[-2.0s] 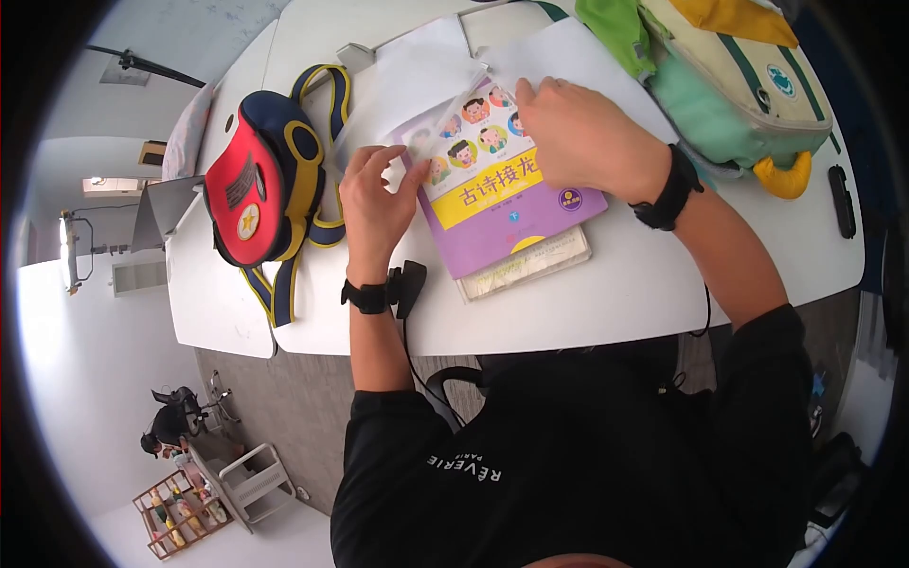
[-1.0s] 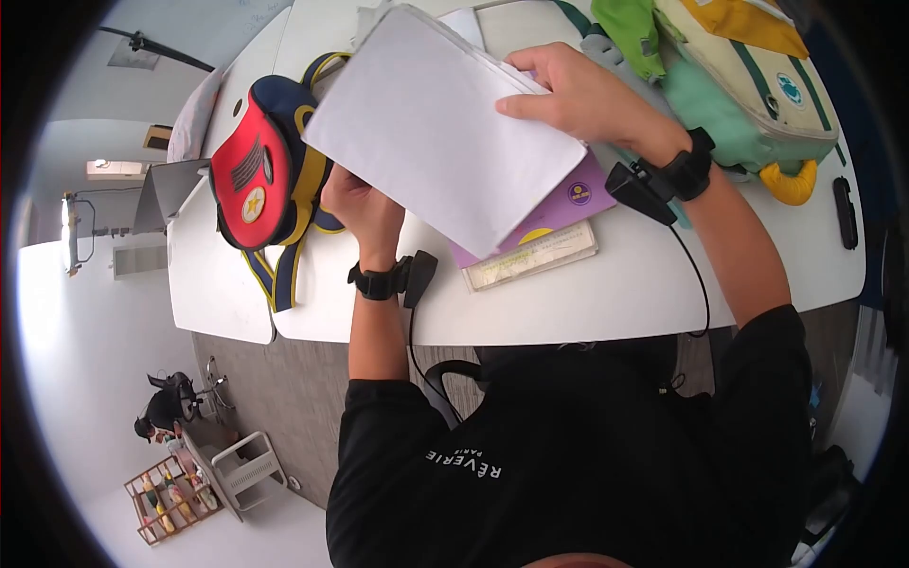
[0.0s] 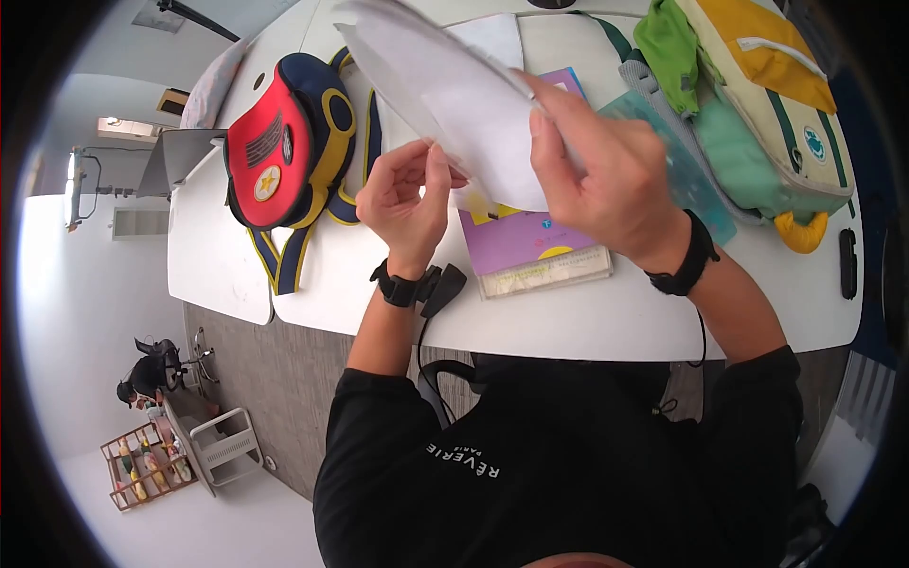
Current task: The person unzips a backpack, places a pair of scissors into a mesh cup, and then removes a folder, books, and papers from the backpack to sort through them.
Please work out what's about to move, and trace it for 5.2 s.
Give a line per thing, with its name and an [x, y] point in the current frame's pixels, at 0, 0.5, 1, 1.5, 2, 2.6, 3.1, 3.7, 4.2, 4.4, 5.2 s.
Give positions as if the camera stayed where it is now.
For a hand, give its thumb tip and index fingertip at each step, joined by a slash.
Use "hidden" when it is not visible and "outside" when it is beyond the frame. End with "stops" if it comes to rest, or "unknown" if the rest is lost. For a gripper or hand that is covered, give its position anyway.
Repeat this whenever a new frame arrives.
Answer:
stack of large white papers: [462, 99] [411, 105] [483, 81] [533, 50] [537, 80] [499, 105] [480, 112] [477, 119] [483, 128] [486, 124] [496, 132]
clear plastic zip folder: [419, 106] [363, 125] [400, 91] [455, 99] [458, 106] [472, 111] [471, 116] [477, 120] [483, 128] [487, 125] [495, 131]
left hand: [438, 149]/[432, 145] [444, 164]/[431, 163] [346, 129]/[300, 129] [391, 128]/[380, 100] [391, 132]/[381, 104] [415, 137]/[391, 103] [419, 140]/[395, 105] [423, 145]/[403, 109] [425, 149]/[401, 111] [431, 145]/[406, 109] [431, 149]/[412, 110]
right hand: [544, 123]/[521, 88] [510, 154]/[491, 128] [553, 84]/[531, 72] [601, 50]/[580, 32] [611, 82]/[586, 51] [594, 86]/[588, 81] [591, 104]/[568, 97] [585, 129]/[586, 134] [583, 130]/[580, 137] [585, 140]/[590, 142] [578, 106]/[561, 96]

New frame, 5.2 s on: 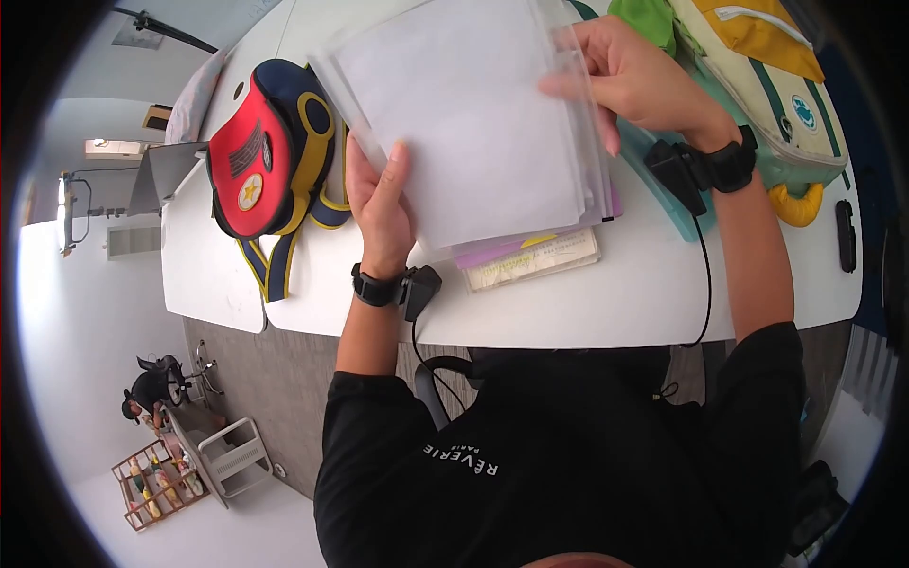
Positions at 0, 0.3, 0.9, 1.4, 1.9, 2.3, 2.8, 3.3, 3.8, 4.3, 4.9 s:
stack of large white papers: [462, 121] [475, 122] [460, 122] [477, 132] [491, 141] [490, 142] [510, 190] [512, 188] [427, 127] [496, 63] [504, 77]
clear plastic zip folder: [462, 121] [468, 126] [461, 122] [472, 132] [488, 141] [487, 142] [507, 186] [509, 185] [427, 127] [496, 63] [504, 73]
left hand: [399, 144]/[379, 107] [399, 146]/[382, 106] [408, 142]/[381, 105] [412, 143]/[385, 107] [416, 145]/[409, 115] [411, 144]/[405, 118] [401, 141]/[409, 131] [385, 136]/[396, 131] [304, 152]/[315, 135] [357, 136]/[301, 129] [421, 31]/[420, 20]
right hand: [544, 86]/[528, 78] [556, 86]/[559, 92] [544, 93]/[546, 99] outside/[562, 11] [563, 8]/[559, 19] [562, 11]/[557, 24] [544, 39]/[554, 61] [540, 45]/[542, 61] [556, 86]/[552, 79] outside [583, 13]/[589, 15]

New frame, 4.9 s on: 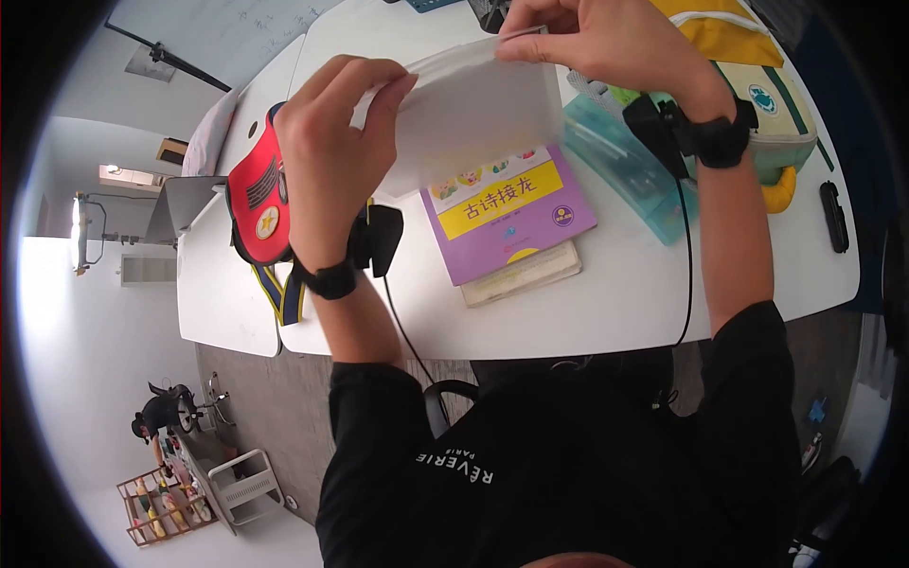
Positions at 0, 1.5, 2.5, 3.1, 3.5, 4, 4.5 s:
stack of large white papers: [462, 114] [484, 84] [491, 85] [477, 82] [484, 83] [483, 109] [486, 99]
clear plastic zip folder: [462, 111] [481, 78] [490, 82] [474, 76] [485, 77] [483, 104] [486, 92]
left hand: [399, 83]/[397, 75] [412, 81]/[386, 47] [400, 96]/[404, 68] [388, 70]/[385, 59] [404, 78]/[396, 60] [416, 90]/[413, 67] [407, 81]/[399, 68]
right hand: [514, 54]/[525, 53] [497, 39]/[492, 19] [538, 30]/[550, 20] [503, 19]/[505, 4] [484, 39]/[488, 30] [451, 70]/[451, 54] [472, 52]/[475, 40]

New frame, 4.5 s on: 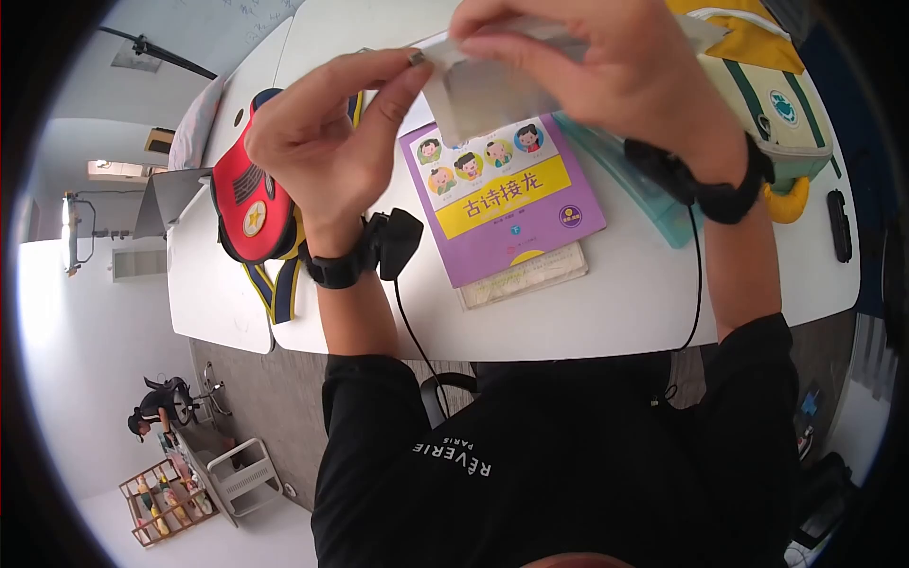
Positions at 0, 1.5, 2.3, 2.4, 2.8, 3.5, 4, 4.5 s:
stack of large white papers: [504, 97] [515, 86] [497, 77] [484, 66] [480, 70] [484, 67] [484, 74] [480, 67]
clear plastic zip folder: [504, 88] [515, 79] [498, 74] [485, 62] [480, 66] [484, 64] [484, 71] [481, 64]
left hand: [407, 71]/[397, 55] [433, 58]/[417, 44] [347, 60]/[332, 51] [334, 59]/[321, 52] [337, 60]/[326, 52] [327, 69]/[325, 51] [337, 68]/[336, 49] [309, 79]/[305, 62]
right hand: [493, 41]/[497, 25] [556, 22]/[560, 16] [611, 3]/[616, 1] outside [613, 1]/outside outside stops

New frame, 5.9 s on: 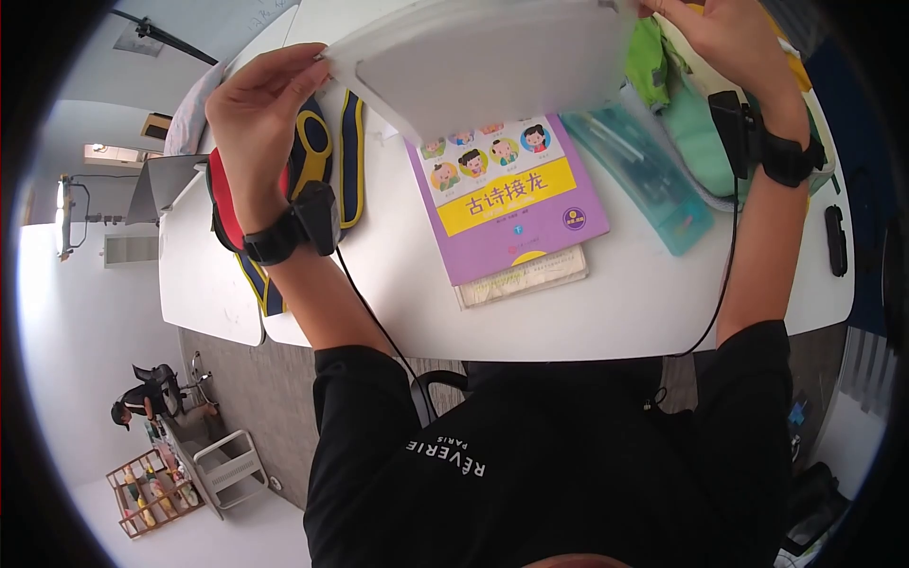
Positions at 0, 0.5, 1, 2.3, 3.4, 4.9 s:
stack of large white papers: [490, 74] [494, 73] [503, 66] [508, 88] [521, 90] [425, 49]
clear plastic zip folder: [486, 68] [490, 69] [498, 59] [505, 81] [516, 83] [425, 46]
left hand: [319, 71]/[316, 47] [331, 69]/[327, 49] [333, 62]/[327, 42] [391, 71]/[379, 50] [402, 76]/[394, 52] [251, 46]/[236, 47]
right hand: outside outside outside [508, 28]/[519, 18] [517, 26]/[525, 15] outside

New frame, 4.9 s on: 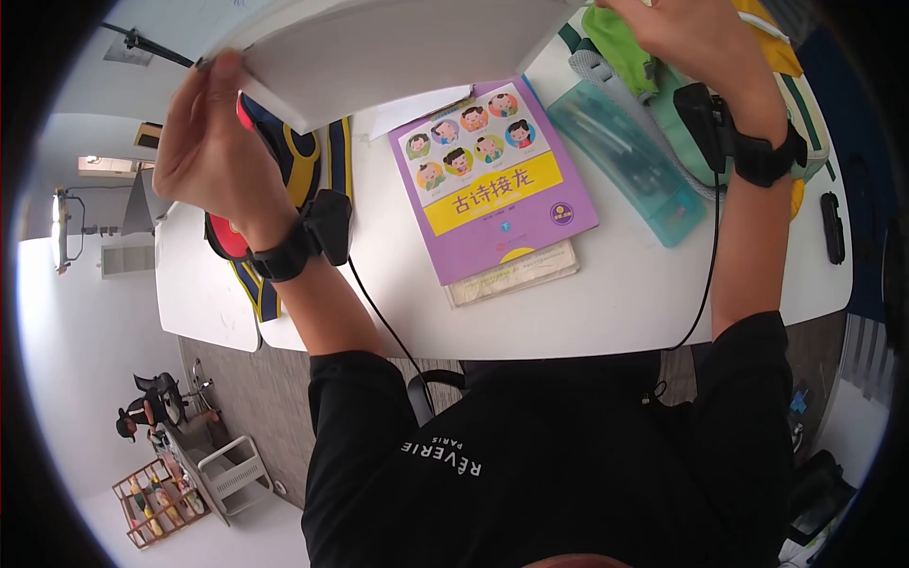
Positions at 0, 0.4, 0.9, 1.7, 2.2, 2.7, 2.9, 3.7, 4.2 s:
stack of large white papers: [398, 50] [438, 29] outside outside hidden hidden hidden hidden hidden
clear plastic zip folder: [398, 47] [438, 26] outside outside outside outside outside [535, 109] [528, 127]
small white paper sheets: [412, 111] [412, 111] [419, 67] [293, 17] outside outside [449, 17] [532, 99] [565, 135]
left hand: [229, 57]/[215, 59] [238, 47]/[233, 42] [427, 113]/[416, 75] [258, 57]/[254, 48] [441, 32]/[454, 8] [449, 71]/[496, 6] [456, 87]/[500, 29] [434, 182]/[382, 137] [424, 206]/[410, 200]
right hand: outside outside outside outside outside outside [509, 5]/[488, 15] [609, 80]/[561, 44] [622, 108]/[601, 79]

